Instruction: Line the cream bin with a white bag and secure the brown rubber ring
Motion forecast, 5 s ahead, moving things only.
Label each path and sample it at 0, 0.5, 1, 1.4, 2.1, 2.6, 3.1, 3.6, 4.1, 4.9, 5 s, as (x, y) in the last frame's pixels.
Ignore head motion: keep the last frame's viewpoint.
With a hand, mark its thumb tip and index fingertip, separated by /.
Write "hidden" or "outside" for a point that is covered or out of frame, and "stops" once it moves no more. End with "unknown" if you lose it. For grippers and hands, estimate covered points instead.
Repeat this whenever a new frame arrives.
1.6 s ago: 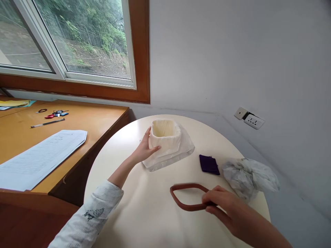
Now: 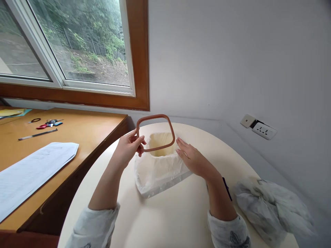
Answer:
cream bin: (162, 154) (162, 154) (162, 154) (165, 156) (169, 166) (171, 166) (172, 171) (172, 170) (172, 171) (173, 173) (175, 172)
white plastic liner bag: (162, 171) (162, 171) (162, 171) (164, 170) (166, 181) (167, 182) (166, 189) (166, 189) (166, 189) (168, 191) (169, 189)
brown rubber ring: (156, 133) (161, 138) (164, 134) (174, 128) (187, 121) (184, 138) (186, 131) (174, 143) (174, 144) (198, 137) (198, 136)
left hand: (147, 137)/(147, 135) (153, 140)/(153, 137) (155, 137)/(153, 132) (152, 142)/(154, 141) (156, 142)/(155, 142) (157, 147)/(161, 144) (159, 146)/(162, 146) (159, 147)/(164, 144) (158, 147)/(163, 143) (178, 153)/(181, 142) (187, 156)/(190, 144)
right hand: (178, 149)/(175, 139) (179, 153)/(172, 140) (175, 153)/(173, 146) (182, 145)/(184, 146) (197, 135)/(197, 141) (203, 134)/(199, 141) (199, 137)/(198, 136) (191, 144)/(186, 141) (193, 144)/(186, 141) (215, 141)/(209, 136) (214, 141)/(208, 136)

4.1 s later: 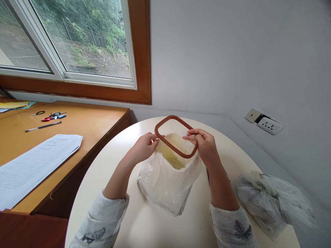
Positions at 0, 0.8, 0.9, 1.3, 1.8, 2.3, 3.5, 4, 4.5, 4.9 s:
cream bin: (174, 163) (176, 164) (178, 164) (179, 167) (177, 164) (180, 166) (178, 165) (176, 166) (173, 169) (171, 169)
white plastic liner bag: (168, 180) (170, 182) (171, 180) (172, 182) (171, 181) (175, 183) (173, 183) (171, 183) (170, 189) (169, 190)
brown rubber ring: (176, 136) (201, 130) (201, 128) (202, 129) (193, 134) (186, 144) (181, 153) (177, 153) (175, 155) (173, 156)
left hand: (160, 139)/(165, 136) (181, 145)/(184, 134) (190, 148)/(192, 137) (196, 156)/(193, 142) (161, 158)/(161, 157) (161, 159)/(163, 150) (167, 159)/(168, 157) (166, 157)/(164, 156) (169, 165)/(170, 138) (170, 167)/(169, 138)
right hand: (196, 136)/(189, 134) (219, 134)/(213, 129) (218, 134)/(212, 129) (220, 134)/(214, 128) (215, 134)/(204, 133) (206, 139)/(196, 138) (201, 146)/(184, 139) (196, 145)/(179, 138) (182, 147)/(180, 130) unknown

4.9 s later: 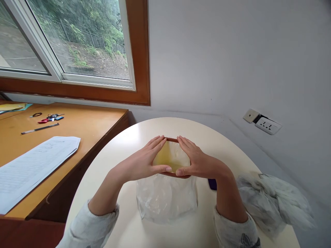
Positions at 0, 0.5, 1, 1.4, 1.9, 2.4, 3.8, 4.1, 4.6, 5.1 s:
cream bin: (170, 171) (170, 171) (170, 171) (170, 171) (170, 171) (170, 170) (205, 139) (222, 141) (233, 144) (232, 146)
white plastic liner bag: (168, 192) (167, 192) (167, 192) (167, 192) (167, 191) (168, 190) (200, 147) (216, 148) (225, 150) (223, 150)
brown rubber ring: (172, 157) (171, 158) (171, 157) (171, 157) (171, 157) (171, 154) (205, 126) (223, 128) (234, 130) (233, 132)
purple cloth: (213, 183) (213, 183) (213, 183) (213, 183) (213, 183) (213, 183) (213, 183) (275, 204) (270, 201) (280, 227)

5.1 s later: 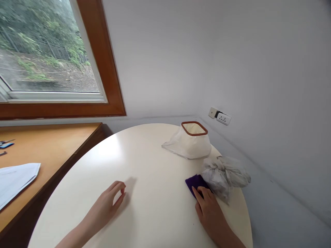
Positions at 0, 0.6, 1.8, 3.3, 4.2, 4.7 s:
purple cloth: (197, 185) (198, 185) (195, 190) (179, 200) (178, 203) (183, 194)
left hand: (125, 193)/(126, 195) (115, 215)/(122, 196) (125, 206)/(132, 188) (170, 231)/(170, 205) (157, 214)/(163, 214) (179, 184)/(176, 186)
right hand: (199, 201)/(192, 188) (193, 199)/(189, 190) (187, 201)/(183, 202) (180, 213)/(174, 209) (179, 224)/(173, 220) (191, 196)/(189, 188)

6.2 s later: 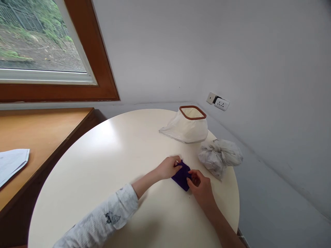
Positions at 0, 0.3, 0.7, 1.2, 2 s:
purple cloth: (183, 175) (184, 176) (181, 173) (197, 173) (199, 176)
left hand: (181, 167)/(181, 166) (181, 169)/(184, 159) (159, 166)/(160, 167) (100, 184)/(100, 188) unknown
right hand: (188, 178)/(188, 175) (191, 177)/(196, 182) (175, 188)/(170, 173) (188, 184)/(191, 169) (152, 173)/(151, 159)

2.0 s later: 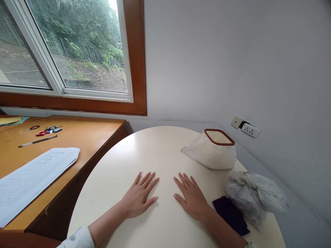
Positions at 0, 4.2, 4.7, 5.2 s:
purple cloth: (231, 214) (233, 210) (225, 207) (226, 203)
right hand: (176, 195)/(174, 179) (219, 208)/(217, 193) (226, 206)/(221, 210) (225, 202)/(223, 209)

